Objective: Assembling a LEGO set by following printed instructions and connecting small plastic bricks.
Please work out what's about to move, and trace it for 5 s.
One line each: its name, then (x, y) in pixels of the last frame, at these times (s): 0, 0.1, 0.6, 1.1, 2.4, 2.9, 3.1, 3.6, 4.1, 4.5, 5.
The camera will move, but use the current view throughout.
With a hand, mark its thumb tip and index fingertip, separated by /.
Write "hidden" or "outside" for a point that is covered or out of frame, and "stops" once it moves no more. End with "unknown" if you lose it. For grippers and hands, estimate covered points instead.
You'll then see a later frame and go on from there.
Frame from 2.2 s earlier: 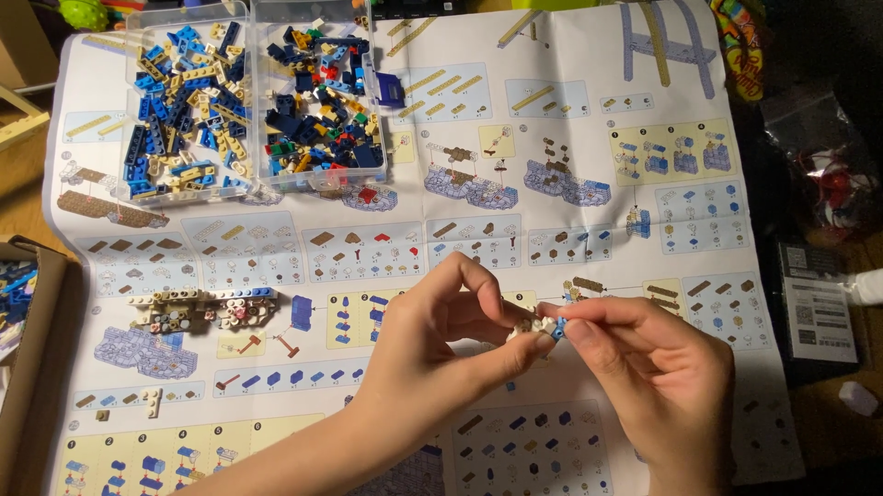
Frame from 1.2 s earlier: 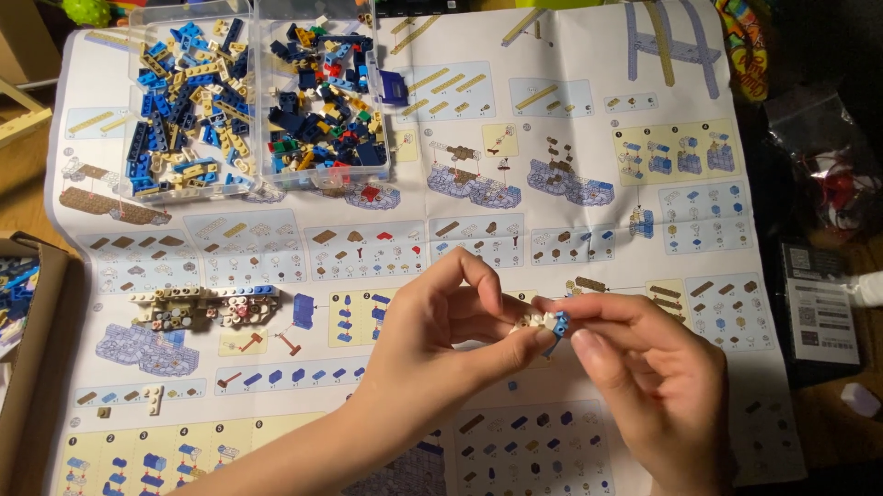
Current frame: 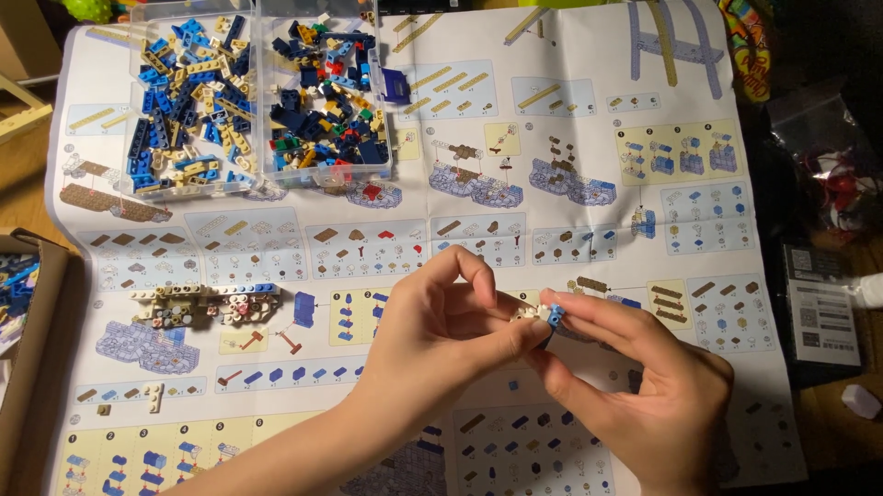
blue and white brick assembly: (542, 317) (542, 317) (538, 321) (543, 329) (564, 357) (552, 319) (552, 324) (550, 326) (559, 309) (550, 302) (552, 316)
left hand: (538, 328)/(485, 311) (539, 328)/(485, 310) (537, 330)/(488, 313) (541, 340)/(493, 318) (529, 383)/(500, 384) (547, 331)/(483, 309) (545, 331)/(487, 312) (543, 335)/(493, 311) (554, 314)/(551, 331) (547, 308)/(539, 335) (541, 305)/(544, 332)
right hand: (538, 347)/(563, 300) (536, 344)/(561, 299) (549, 337)/(559, 304) (545, 344)/(564, 312) (577, 363)/(571, 347) (527, 380)/(578, 281) (530, 343)/(554, 300) (538, 340)/(552, 301) (555, 323)/(572, 277) (547, 322)/(575, 282) (554, 324)/(571, 294)

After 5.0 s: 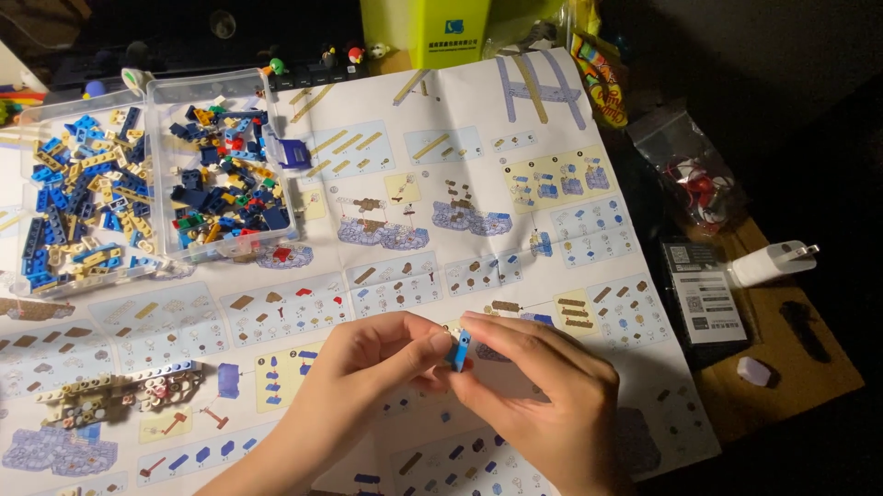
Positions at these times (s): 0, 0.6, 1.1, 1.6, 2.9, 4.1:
blue and white brick assembly: (458, 346) (536, 300) (531, 300) (508, 307) (508, 314) (469, 341)
small tan brick: hidden hidden hidden (455, 342) (454, 343) (430, 334)
left hand: (447, 338)/(457, 362) (402, 328)/(412, 317) (441, 377)/(428, 353) (448, 345)/(433, 338) (445, 369)/(446, 365) (423, 343)/(433, 326)
right hand: (460, 353)/(466, 324) (531, 313)/(555, 286) (528, 315)/(546, 280) (510, 324)/(525, 277) (507, 330)/(512, 302) (470, 362)/(464, 330)

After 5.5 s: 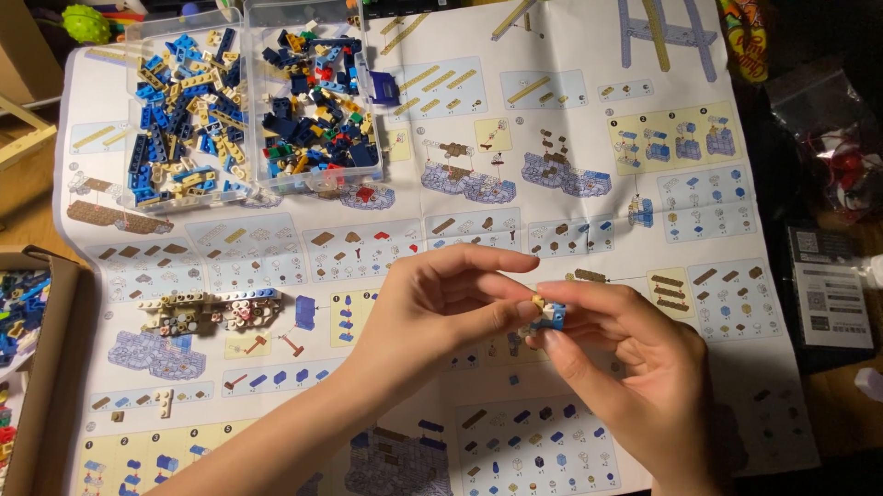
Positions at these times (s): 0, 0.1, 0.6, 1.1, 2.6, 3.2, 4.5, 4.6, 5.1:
blue and white brick assembly: (549, 316) (550, 317) (559, 318) (560, 329) (558, 335) (555, 366) (533, 338) stops
small tan brick: (538, 300) (539, 302) (550, 309) (551, 324) (550, 316) (547, 347) (528, 321) stops
left hand: (526, 312)/(533, 266) (528, 312)/(534, 263) (540, 325)/(542, 283) (542, 333)/(543, 295) (527, 335)/(536, 288) (535, 359)/(539, 313) (508, 343)/(520, 306) stops
right hand: (546, 340)/(544, 295) (549, 338)/(541, 298) (553, 338)/(554, 302) (557, 347)/(559, 316) (539, 355)/(558, 305) (527, 381)/(549, 332) (538, 344)/(547, 301) (537, 344)/(543, 300) (524, 345)/(549, 309)

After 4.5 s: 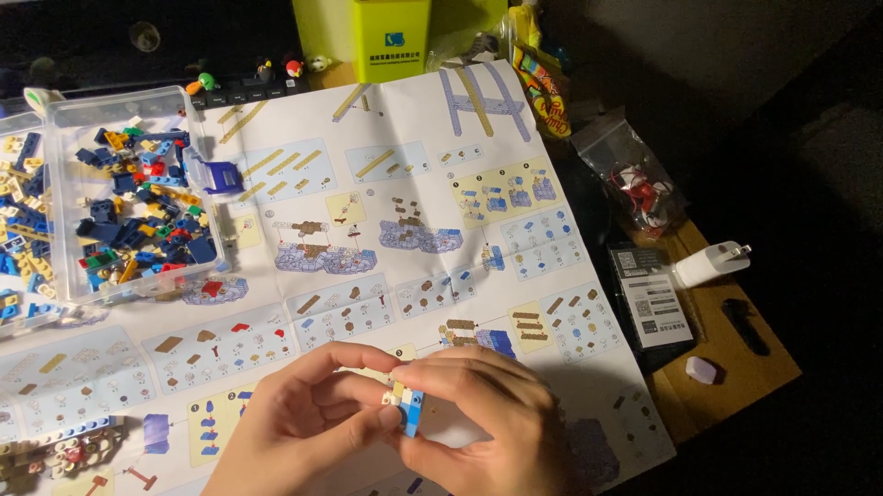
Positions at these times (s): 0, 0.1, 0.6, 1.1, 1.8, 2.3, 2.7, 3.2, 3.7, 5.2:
blue and white brick assembly: (406, 406) (404, 408) (404, 404) (408, 408) (303, 306) (345, 336) (362, 361) (380, 370) (381, 372) (401, 390)
small tan brick: (399, 390) (397, 390) (397, 387) (403, 391) (296, 296) (339, 328) (353, 355) (375, 364) (378, 367) hidden
tiny cream brick: hidden hidden hidden hidden (410, 364) (410, 377) (411, 372) (414, 365) (420, 365) (419, 383)
left hand: (388, 414)/(398, 371) (387, 415)/(396, 372) (388, 417)/(389, 374) (399, 416)/(395, 376) (293, 317)/(300, 285) (339, 350)/(343, 320) (357, 366)/(351, 358) (380, 387)/(385, 358) (376, 388)/(391, 355) (398, 408)/(389, 380)
right hand: (407, 413)/(401, 373) (406, 413)/(397, 373) (394, 417)/(405, 380) (390, 422)/(411, 390) (422, 371)/(413, 349) (414, 373)/(413, 364) (428, 364)/(419, 359) (424, 360)/(413, 350) (425, 364)/(410, 351) (427, 398)/(428, 374)

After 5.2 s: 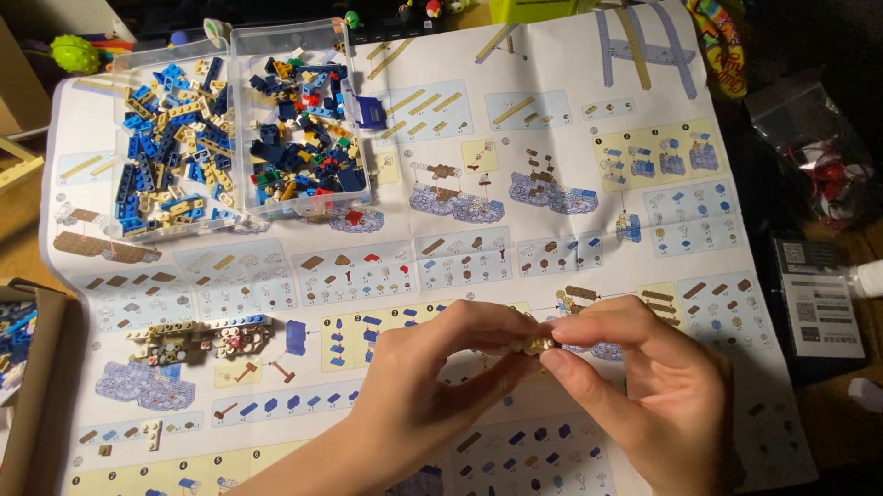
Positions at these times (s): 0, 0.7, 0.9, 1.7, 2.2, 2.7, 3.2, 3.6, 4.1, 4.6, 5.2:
blue and white brick assembly: (531, 346) (521, 341) (515, 345) (515, 345) (516, 351) (515, 346) (507, 335) (475, 303) (485, 305) (519, 333) (520, 340)
small tan brick: hidden (520, 331) (510, 335) (510, 333) (513, 342) (509, 333) (504, 323) hidden hidden hidden hidden
tiny cream brick: (546, 343) (531, 338) (523, 337) (522, 337) (522, 348) (521, 336) (514, 328) hidden hidden hidden hidden
small tan brick: hidden hidden hidden hidden hidden hidden hidden (512, 351) (512, 340) (538, 330) (536, 335)
left hand: (529, 363)/(527, 333) (522, 360)/(506, 306) (511, 356)/(503, 299) (509, 356)/(498, 310) (508, 365)/(501, 315) (508, 355)/(486, 306) (502, 340)/(484, 306) (478, 307)/(472, 291) (483, 310)/(491, 289) (518, 353)/(513, 317) (510, 348)/(501, 332)
right hand: (553, 360)/(559, 336) (545, 351)/(539, 322) (519, 371)/(548, 319) (513, 365)/(537, 327) (510, 374)/(533, 352) (518, 367)/(536, 325) (525, 360)/(525, 311) (530, 355)/(521, 342) (528, 342)/(526, 335) (554, 337)/(555, 324) (553, 341)/(543, 331)

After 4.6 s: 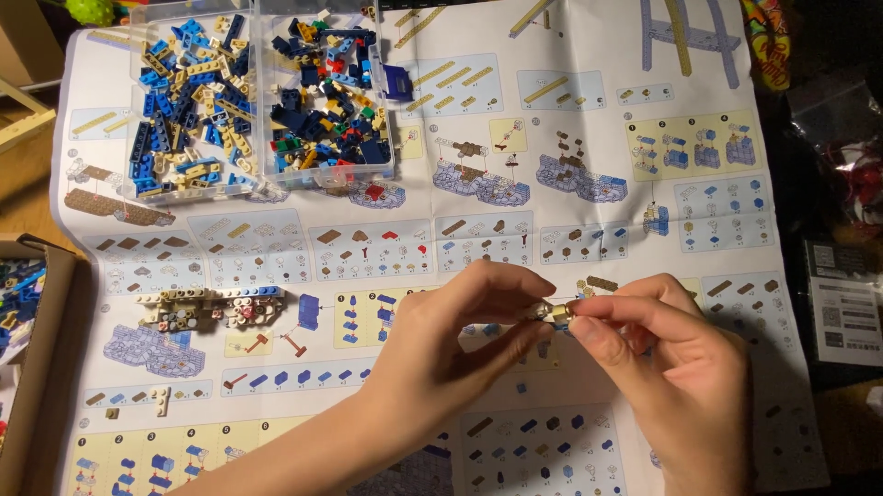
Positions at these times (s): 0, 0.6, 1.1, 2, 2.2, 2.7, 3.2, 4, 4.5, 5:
blue and white brick assembly: (546, 314) (547, 322) (545, 326) (542, 305) (551, 317) (578, 327) (578, 340) (550, 328) (560, 363) (546, 336)
small tan brick: (560, 314) (559, 319) (557, 324) (551, 294) (559, 304) (587, 306) (590, 318) (555, 317) (570, 352) (554, 326)
left hand: (544, 335)/(542, 298) (535, 330)/(529, 312) (518, 333)/(521, 328) (545, 313)/(503, 297) (556, 329)/(513, 304) (566, 363)/(567, 310) (549, 372)/(563, 317) (564, 342)/(565, 385) (575, 386)/(576, 424) (559, 351)/(571, 387)
right hand: (577, 323)/(578, 310) (576, 326)/(565, 315) (577, 336)/(564, 320) (539, 319)/(564, 290) (554, 333)/(577, 298) (575, 335)/(608, 296) (569, 352)/(604, 308) (557, 344)/(575, 307) (562, 406)/(591, 361) (583, 389)/(574, 321)

